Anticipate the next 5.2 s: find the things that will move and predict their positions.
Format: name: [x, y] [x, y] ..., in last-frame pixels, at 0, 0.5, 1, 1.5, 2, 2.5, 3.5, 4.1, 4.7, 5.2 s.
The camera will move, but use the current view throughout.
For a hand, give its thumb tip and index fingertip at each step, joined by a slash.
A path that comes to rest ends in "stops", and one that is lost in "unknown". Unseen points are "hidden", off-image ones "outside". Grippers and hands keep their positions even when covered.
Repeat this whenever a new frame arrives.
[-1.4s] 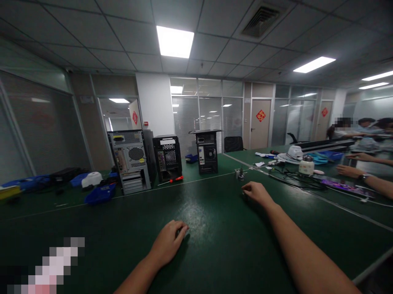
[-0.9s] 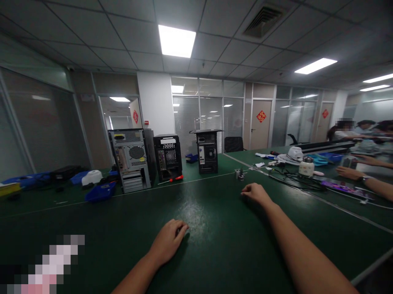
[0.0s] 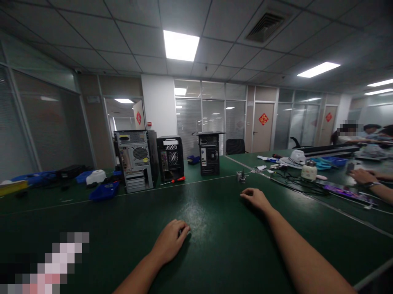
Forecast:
small round metal part: hidden [244, 198] [195, 228] [193, 229] [193, 228] [218, 214] [249, 197] stops
right hand: [242, 195]/[242, 195] [243, 199]/[241, 195] [194, 229]/[188, 221] [196, 230]/[185, 216] [190, 234]/[188, 226] [235, 196]/[230, 194] [249, 189]/[248, 190] [248, 190]/[248, 190] [247, 191]/[248, 192] [248, 193]/[248, 194]

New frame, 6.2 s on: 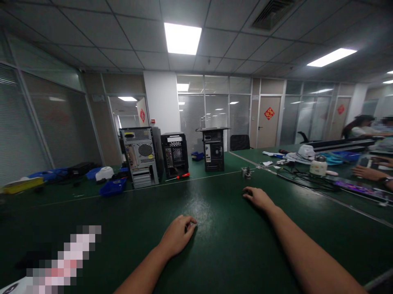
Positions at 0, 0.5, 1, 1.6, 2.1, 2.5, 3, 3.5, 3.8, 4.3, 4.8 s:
left hand: [195, 225]/[197, 225] [194, 220]/[194, 230] [194, 223]/[195, 225] [197, 220]/[194, 232] stops
right hand: [245, 196]/[243, 191] [196, 232]/[192, 224] [210, 211]/[205, 208] [208, 207]/[208, 207] [247, 188]/[245, 190] [255, 178]/[254, 177] [250, 187]/[249, 186] [248, 187]/[248, 187] [249, 186]/[249, 187] [249, 188]/[249, 189] [247, 193]/[247, 189]

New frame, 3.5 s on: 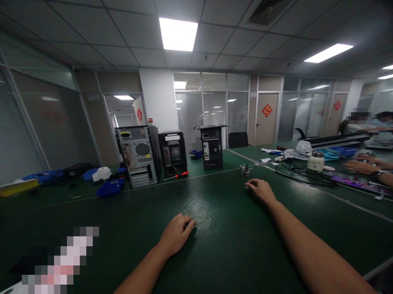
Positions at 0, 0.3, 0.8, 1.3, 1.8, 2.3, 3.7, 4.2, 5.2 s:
right hand: [247, 184]/[247, 185] [247, 183]/[248, 184] [248, 185]/[248, 186] [246, 190]/[246, 186] [212, 208]/[205, 200] [203, 221]/[192, 214] [251, 176]/[251, 175] [251, 184]/[250, 185] [249, 192]/[249, 187]

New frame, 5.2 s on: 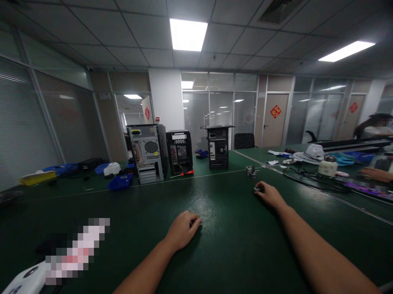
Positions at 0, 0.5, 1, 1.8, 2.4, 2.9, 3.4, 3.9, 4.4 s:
small round metal part: [256, 189] [204, 216] [204, 216] [201, 219] hidden hidden [260, 190] [256, 189] [256, 191]
left hand: [201, 219]/[200, 228] [200, 219]/[200, 222] [198, 218]/[196, 223] [199, 217]/[198, 217] stops
right hand: [256, 193]/[256, 188] [210, 221]/[201, 214] [209, 220]/[197, 210] [202, 223]/[200, 218] [221, 198]/[220, 197] [252, 187]/[251, 188] [259, 182]/[259, 180] [258, 188]/[258, 188] [257, 187]/[257, 187]

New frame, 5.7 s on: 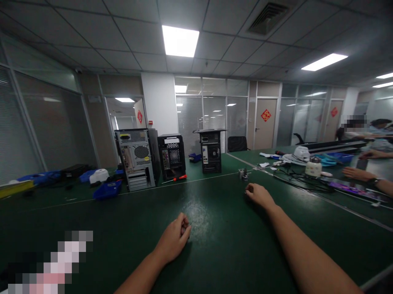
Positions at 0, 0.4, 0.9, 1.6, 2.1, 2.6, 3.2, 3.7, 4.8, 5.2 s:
small round metal part: hidden hidden [244, 194] [217, 201] [194, 226] [195, 229] [229, 205] [248, 192] stops
left hand: [190, 227]/[189, 227] [190, 227]/[188, 228] [190, 227]/[189, 227] [191, 225]/[190, 229] [190, 224]/[190, 231] [193, 229]/[191, 239] stops
right hand: [247, 192]/[247, 191] [246, 191]/[247, 192] [244, 197]/[242, 190] [219, 205]/[213, 200] [199, 230]/[187, 218] [193, 236]/[191, 229] [235, 191]/[234, 194] [246, 181]/[244, 179] [245, 190]/[243, 189] [245, 192]/[245, 192]

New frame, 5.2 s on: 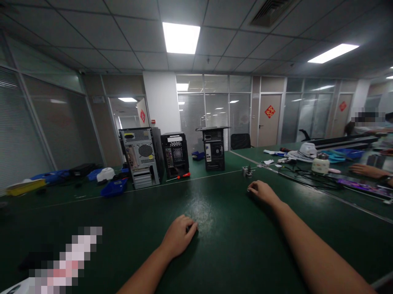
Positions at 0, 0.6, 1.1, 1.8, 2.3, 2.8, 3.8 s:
small round metal part: [249, 191] [249, 191] [233, 201] [200, 221] [200, 225] [221, 211] [250, 192]
right hand: [249, 189]/[250, 190] [249, 195]/[248, 189] [213, 214]/[204, 208] [205, 225]/[193, 213] [198, 231]/[196, 225] [231, 192]/[230, 194] [252, 185]/[249, 181]

